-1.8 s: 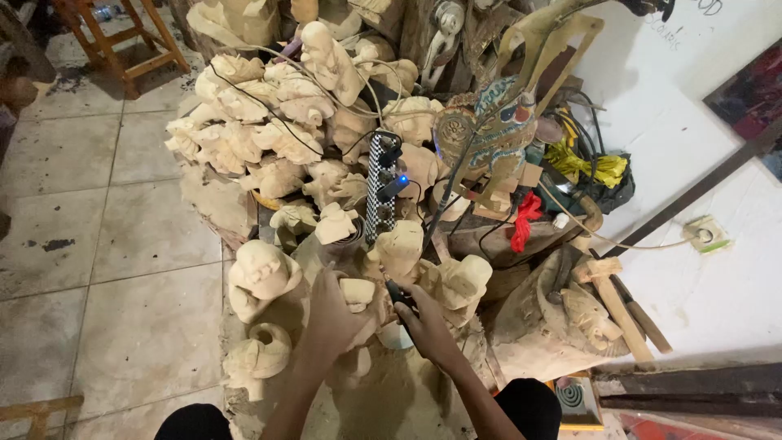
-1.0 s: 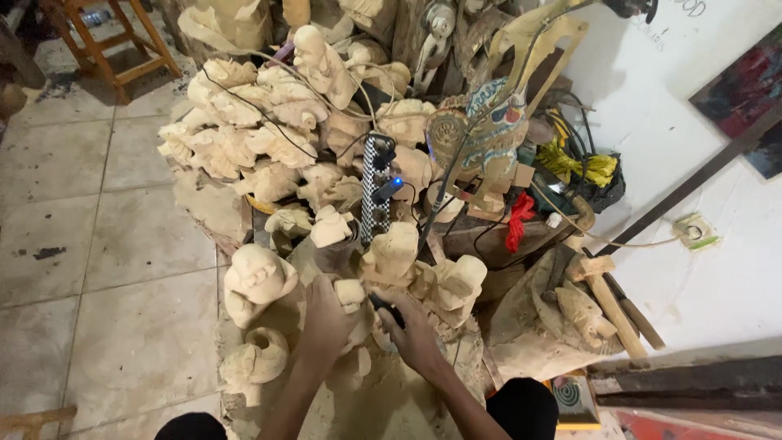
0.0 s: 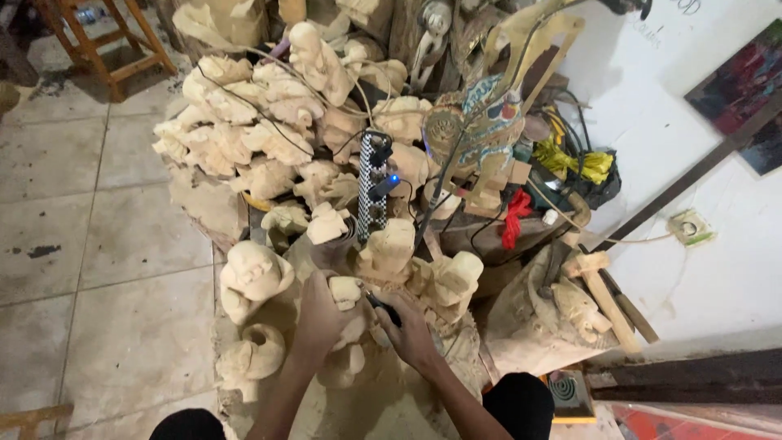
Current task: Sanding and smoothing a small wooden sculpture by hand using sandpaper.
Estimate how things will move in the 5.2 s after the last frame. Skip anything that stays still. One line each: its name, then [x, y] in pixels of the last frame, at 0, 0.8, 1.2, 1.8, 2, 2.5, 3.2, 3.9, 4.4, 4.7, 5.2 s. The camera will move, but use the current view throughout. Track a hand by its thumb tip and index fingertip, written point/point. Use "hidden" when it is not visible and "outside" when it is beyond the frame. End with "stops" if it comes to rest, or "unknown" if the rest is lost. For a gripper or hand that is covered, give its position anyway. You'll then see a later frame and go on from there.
black corded rotary tool: [387, 312] [393, 315] [403, 300] [400, 302] [409, 296] [411, 297] [409, 303] [410, 308] [403, 309] [399, 309] [398, 313]
left hand: [363, 301]/[337, 279] [363, 300]/[334, 282] [370, 310]/[347, 275] [367, 306]/[344, 275] [364, 315]/[349, 278] [347, 332]/[335, 256] [377, 306]/[348, 273] [378, 309]/[351, 271] [374, 307]/[348, 268] stops
right hand: [378, 310]/[373, 295] [381, 315]/[369, 298] [392, 301]/[384, 287] [387, 298]/[375, 289] [397, 297]/[388, 284] [400, 297]/[388, 285] [397, 303]/[389, 288] [396, 304]/[385, 290] [393, 303]/[386, 292] stops

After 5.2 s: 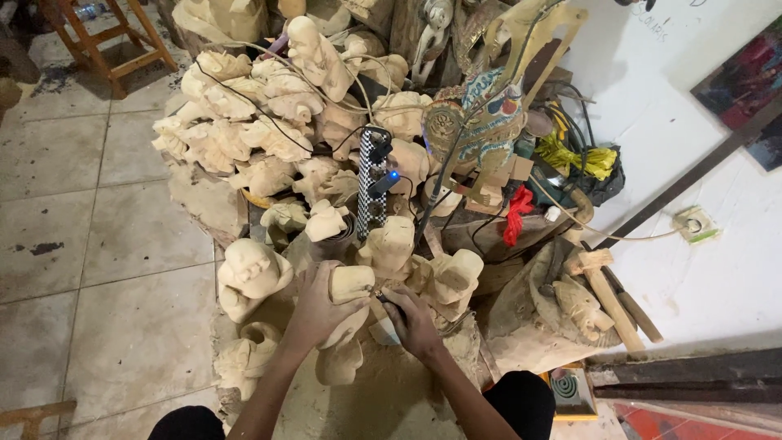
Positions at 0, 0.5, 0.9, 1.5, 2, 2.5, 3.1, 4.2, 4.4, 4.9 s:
pale carved wooden figurine: [347, 313] [350, 312] [358, 311] [360, 307] [359, 305] [367, 302] [370, 303] [364, 301] stops
black corded rotary tool: [396, 310] [409, 303] [411, 304] [400, 312] [401, 310] [406, 307] [407, 304] [402, 295] stops
right hand: [385, 301]/[379, 288] [397, 297]/[390, 293] [401, 301]/[395, 296] [390, 313]/[387, 300] [392, 307]/[386, 294] [397, 306]/[390, 291] [395, 301]/[390, 291] [391, 294]/[384, 282] stops

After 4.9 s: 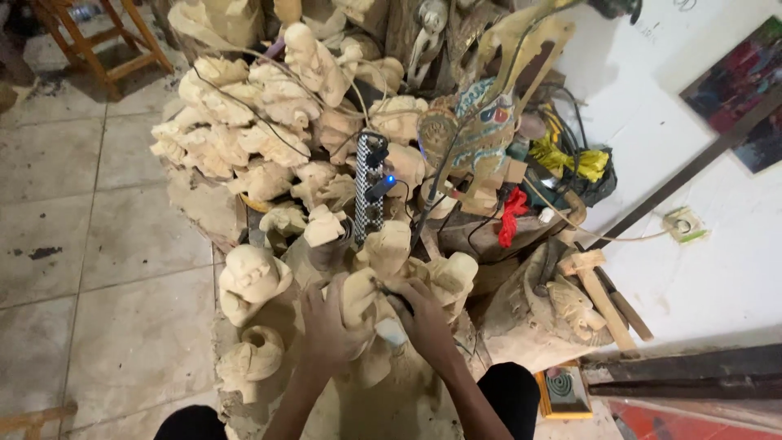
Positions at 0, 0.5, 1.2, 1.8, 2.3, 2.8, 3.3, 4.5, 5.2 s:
black corded rotary tool: [400, 301] [393, 313] [399, 311] [407, 309] [410, 301] [407, 302] [399, 321] [388, 318] [397, 315]
left hand: [369, 316]/[346, 276] [370, 317]/[347, 274] [378, 323]/[356, 273] [375, 327]/[353, 275] [372, 328]/[352, 275] [366, 332]/[345, 271] [367, 354]/[334, 270] [362, 352]/[349, 271] [367, 358]/[340, 276]
right hand: [389, 298]/[384, 284] [378, 310]/[374, 300] [384, 304]/[381, 300] [389, 304]/[385, 298] [396, 294]/[391, 286] [391, 295]/[388, 286] [383, 316]/[383, 306] [377, 313]/[372, 307] [384, 308]/[382, 306]

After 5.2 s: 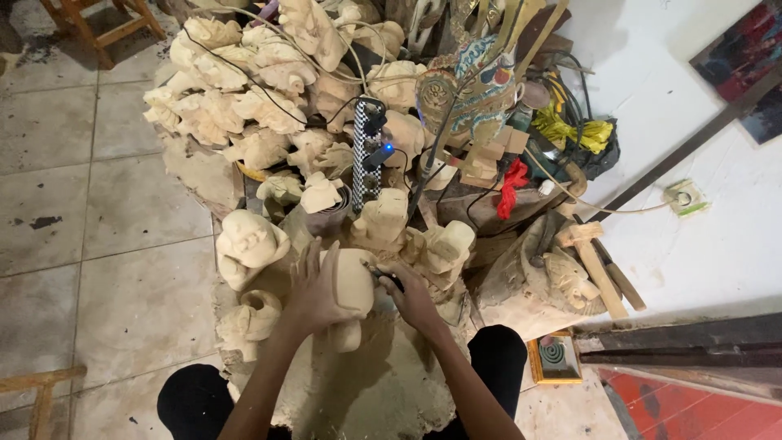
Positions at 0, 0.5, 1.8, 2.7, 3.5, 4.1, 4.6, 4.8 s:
black corded rotary tool: [392, 280] [389, 275] [383, 266] [388, 274] [380, 268] [375, 263] [369, 262] [368, 261]
left hand: [363, 321]/[336, 242] [364, 317]/[337, 241] [366, 320]/[336, 243] [364, 318]/[337, 244] [365, 316]/[333, 242] [364, 318]/[327, 242] [365, 320]/[318, 242] [365, 320]/[315, 245]
right hand: [379, 273]/[378, 271] [378, 271]/[377, 265] [373, 259]/[373, 256] [382, 264]/[379, 261] [366, 262]/[366, 260] [360, 260]/[360, 259] [354, 260]/[353, 258] [353, 261]/[349, 255]

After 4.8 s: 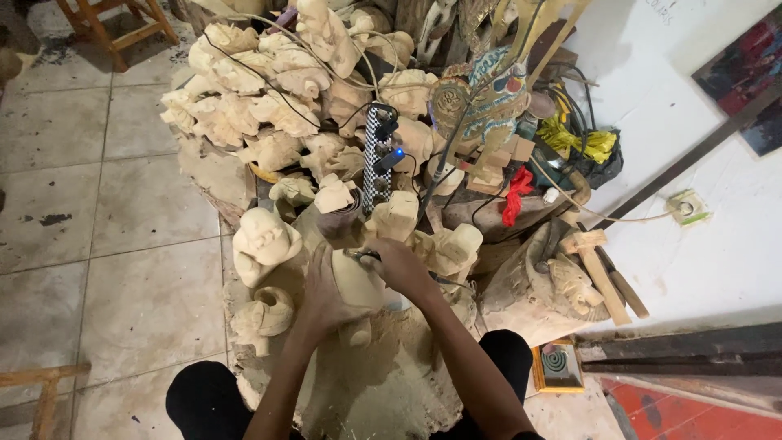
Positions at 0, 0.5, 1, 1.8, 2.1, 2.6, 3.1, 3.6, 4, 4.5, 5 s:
black corded rotary tool: [381, 259] [377, 259] [391, 257] [393, 254] [394, 256] [396, 250] [394, 251] [398, 254] [403, 257] [407, 258] [406, 263]
right hand: [367, 258]/[363, 253] [358, 262]/[354, 257] [371, 258]/[372, 256] [378, 255]/[378, 252] [379, 260]/[379, 257] [373, 255]/[377, 254] [372, 253]/[376, 252] [377, 253]/[379, 252] [381, 259]/[383, 257] [389, 257]/[389, 257] [387, 268]/[386, 261]

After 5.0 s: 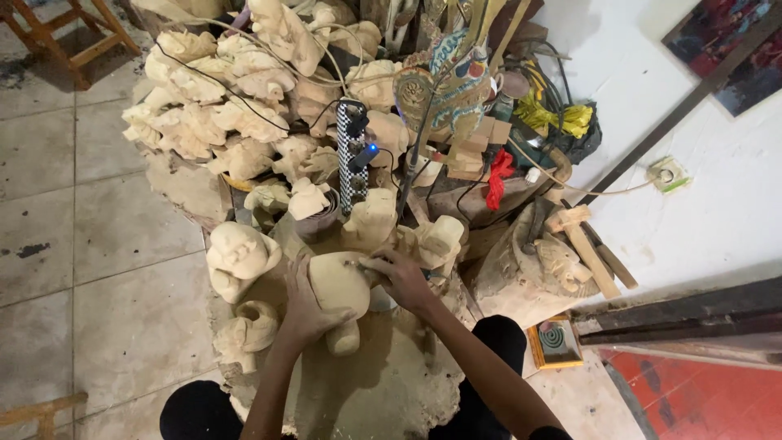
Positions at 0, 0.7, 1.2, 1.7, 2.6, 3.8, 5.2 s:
pale carved wooden figurine: [338, 291] [339, 291] [338, 292] [340, 292] [339, 292] [332, 290] [322, 295]
black corded rotary tool: [385, 264] [389, 251] [378, 256] [381, 256] [383, 261] [393, 276] [397, 279]
left hand: [355, 317]/[307, 255] [357, 317]/[307, 254] [356, 318]/[307, 256] [356, 317]/[308, 255] [356, 315]/[307, 253] [360, 343]/[305, 298] [331, 292]/[323, 278]
right hand: [366, 271]/[365, 264] [392, 269]/[386, 236] [394, 279]/[380, 240] [399, 282]/[377, 237] [406, 286]/[385, 243] [396, 271]/[402, 280] [345, 310]/[337, 290]

